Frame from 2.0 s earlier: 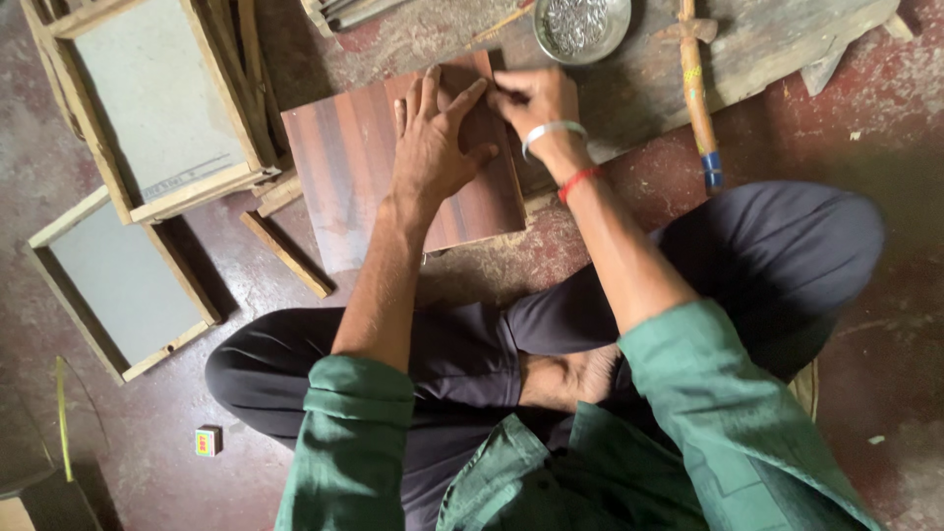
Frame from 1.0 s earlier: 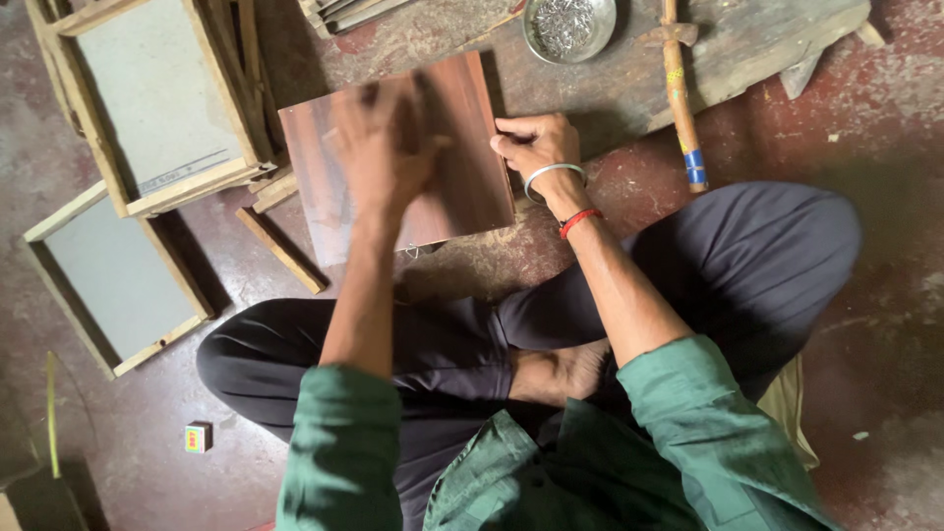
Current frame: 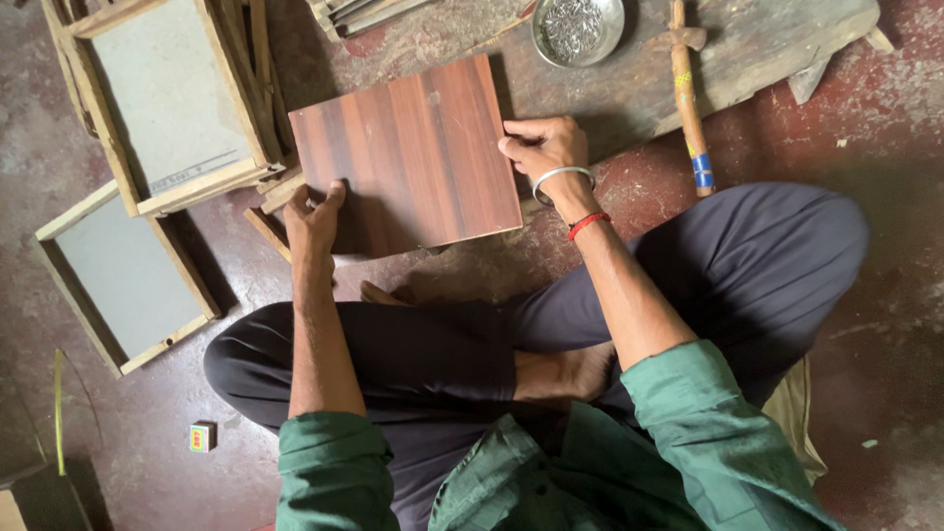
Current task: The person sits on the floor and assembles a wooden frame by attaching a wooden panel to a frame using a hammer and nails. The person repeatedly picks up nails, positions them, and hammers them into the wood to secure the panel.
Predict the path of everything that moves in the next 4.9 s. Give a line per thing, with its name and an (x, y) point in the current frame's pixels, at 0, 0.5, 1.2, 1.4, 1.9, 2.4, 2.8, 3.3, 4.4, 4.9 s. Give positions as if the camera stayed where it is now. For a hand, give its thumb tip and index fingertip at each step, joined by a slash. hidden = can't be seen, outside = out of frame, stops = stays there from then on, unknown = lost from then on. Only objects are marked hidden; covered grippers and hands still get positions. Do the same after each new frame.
small metal nail: hidden hidden hidden hidden hidden (594, 11) (597, 5) (599, 8) (510, 54) (493, 52)
left hand: (337, 186)/(330, 189) (471, 167)/(442, 101) (494, 174)/(482, 82) (495, 171)/(480, 81) (492, 158)/(481, 86) (491, 143)/(481, 95) (495, 143)/(484, 95) (497, 142)/(485, 94) (486, 87)/(480, 74) (488, 77)/(475, 67)
right hand: (503, 141)/(508, 119) (503, 140)/(506, 118) (560, 12)/outside (562, 11)/(563, 5) (580, 11)/(571, 5) (600, 13)/(594, 9) (607, 14)/(602, 4) (609, 19)/(603, 5) (515, 57)/(511, 34) (501, 41)/outside

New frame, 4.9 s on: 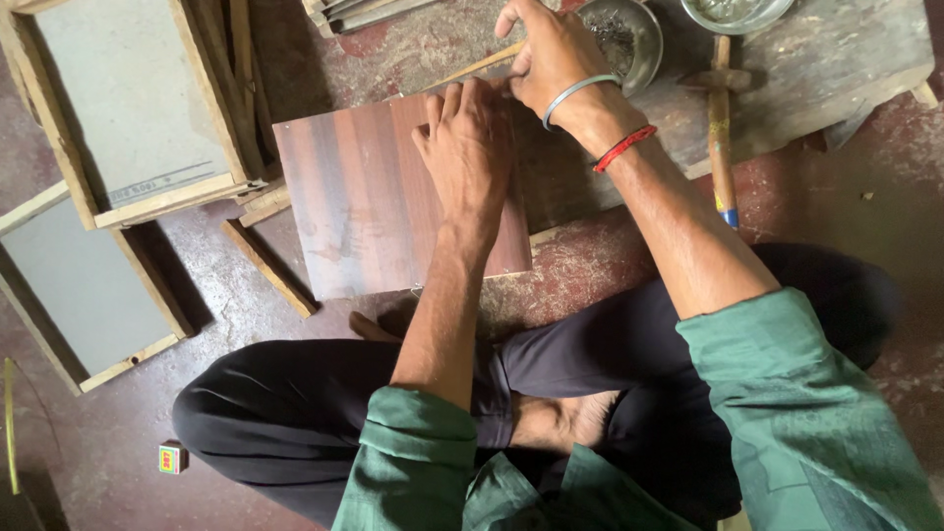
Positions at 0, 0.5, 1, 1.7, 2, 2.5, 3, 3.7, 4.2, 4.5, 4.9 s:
wooden-handled hammer with blue tape: (721, 137) (721, 137) (721, 137) (721, 137) (721, 137) (721, 137) (721, 137) (721, 137) (722, 112) (592, 119) (498, 130)
left hand: (497, 107)/(484, 97) (499, 108)/(484, 95) (497, 110)/(489, 91) (493, 110)/(490, 93) (497, 113)/(491, 95) (498, 118)/(492, 96) (498, 116)/(494, 93) (501, 114)/(488, 109) (504, 116)/(494, 113) (507, 116)/(492, 112) (505, 118)/(488, 105)
right hand: (513, 72)/(505, 26) (516, 73)/(505, 28) (511, 87)/(509, 34) (514, 93)/(512, 43) (521, 82)/(508, 44) (515, 85)/(516, 42) (514, 84)/(517, 44) (667, 83)/(679, 60) (729, 124)/(753, 80) (623, 112)/(664, 50) (538, 124)/(531, 57)

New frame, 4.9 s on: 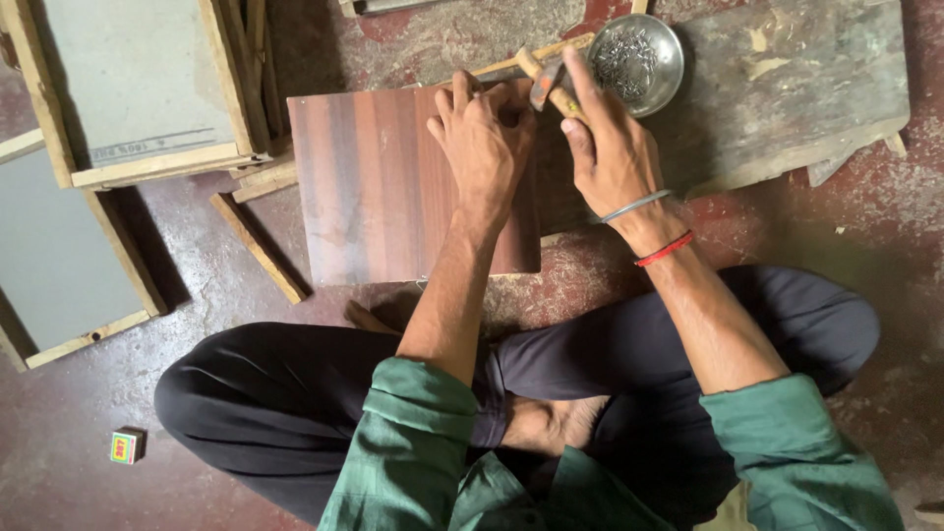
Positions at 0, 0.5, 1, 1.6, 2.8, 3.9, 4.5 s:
wooden-handled hammer with blue tape: (581, 119) (580, 109) (568, 119) (567, 113) (561, 105) stops
right hand: (567, 121)/(575, 53) (569, 112)/(574, 51) (568, 112)/(564, 59) (569, 117)/(560, 65) (566, 114)/(557, 64) (567, 109)/(559, 61) (590, 114)/(617, 51)

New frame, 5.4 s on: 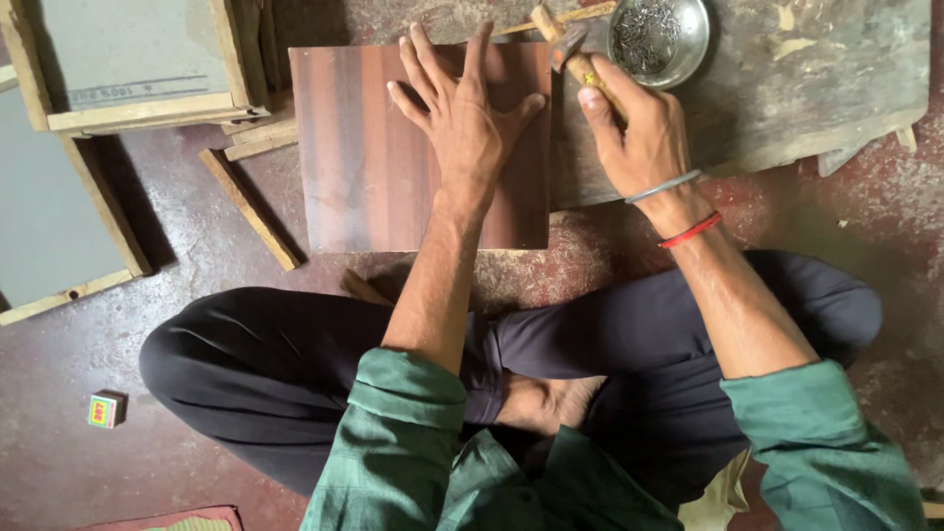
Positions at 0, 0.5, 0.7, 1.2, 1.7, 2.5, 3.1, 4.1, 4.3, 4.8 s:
wooden-handled hammer with blue tape: (599, 87) (583, 80) (580, 73) (572, 81) (599, 65) (599, 69) (584, 83) (575, 79) (603, 63) (577, 89)
left hand: (542, 105)/(481, 24) (542, 103)/(465, 25) (541, 101)/(464, 24) (540, 102)/(462, 28) (542, 102)/(463, 26) (542, 98)/(465, 25) (543, 98)/(466, 24) (542, 97)/(470, 24) (541, 102)/(466, 30) (539, 100)/(463, 28)
right hand: (585, 86)/(589, 49) (576, 82)/(576, 46) (575, 84)/(576, 47) (570, 84)/(569, 51) (596, 74)/(596, 37) (589, 79)/(587, 49) (578, 91)/(580, 55) (575, 83)/(577, 51) (589, 79)/(591, 38) (579, 82)/(583, 56)

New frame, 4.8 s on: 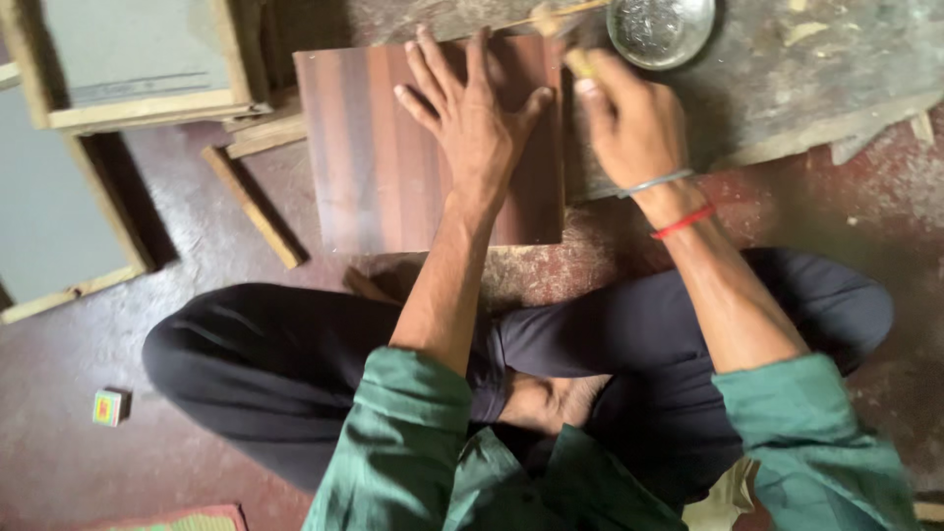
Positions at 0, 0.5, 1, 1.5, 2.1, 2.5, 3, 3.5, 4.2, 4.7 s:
reddish-brown wooden panel on frame: (434, 146) (431, 160) (424, 152) (424, 157) (420, 161) stops
wooden-handled hammer with blue tape: (590, 77) (618, 176) (581, 159) (582, 148) (573, 125) (576, 146) (573, 159) (562, 122) (564, 127) (567, 133)
left hand: (551, 88)/(475, 15) (339, 154)/(329, 147) (336, 153)/(322, 140) (336, 150)/(319, 142) (334, 159)/(324, 158) (333, 160)/(323, 155) (330, 156)/(313, 149) (328, 156)/(319, 158) (330, 156)/(317, 152) (329, 155)/(314, 146)
right hand: (592, 70)/(596, 43) (625, 148)/(599, 148) (583, 136)/(560, 143) (585, 116)/(558, 129) (577, 89)/(553, 106) (580, 118)/(555, 132) (573, 132)/(551, 147) (567, 88)/(544, 103) (568, 95)/(545, 112) (570, 109)/(547, 122)

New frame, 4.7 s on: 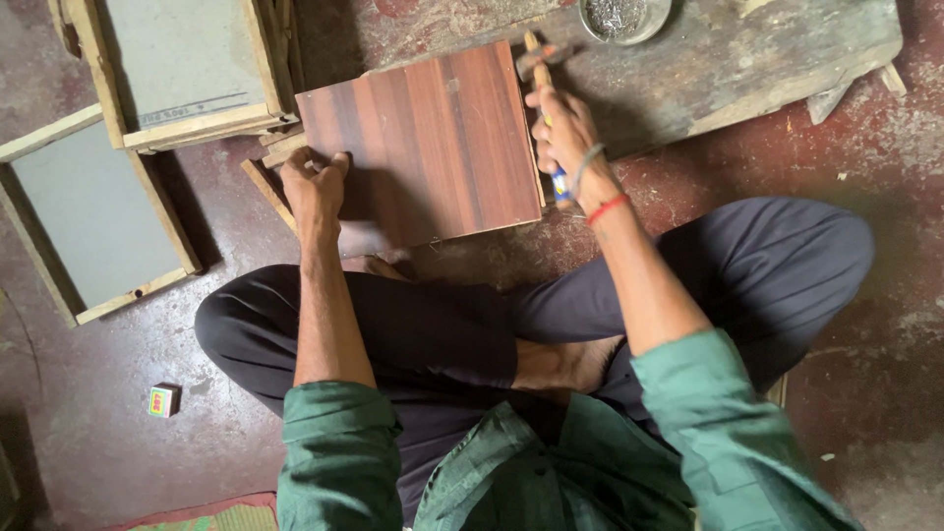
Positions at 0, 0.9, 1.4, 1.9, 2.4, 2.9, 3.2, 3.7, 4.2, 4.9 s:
wooden-handled hammer with blue tape: (549, 115) (572, 203) (573, 168) (557, 110) (546, 112) (546, 109) (559, 100) (553, 106) (548, 138) (593, 169)
right hand: (548, 92)/(530, 107) (568, 183)/(551, 193) (569, 168)/(574, 131) (555, 105)/(563, 71) (545, 109)/(552, 72) (542, 110)/(546, 74) (548, 99)/(555, 67) (546, 111)/(551, 75) (545, 131)/(554, 96) (585, 178)/(593, 146)

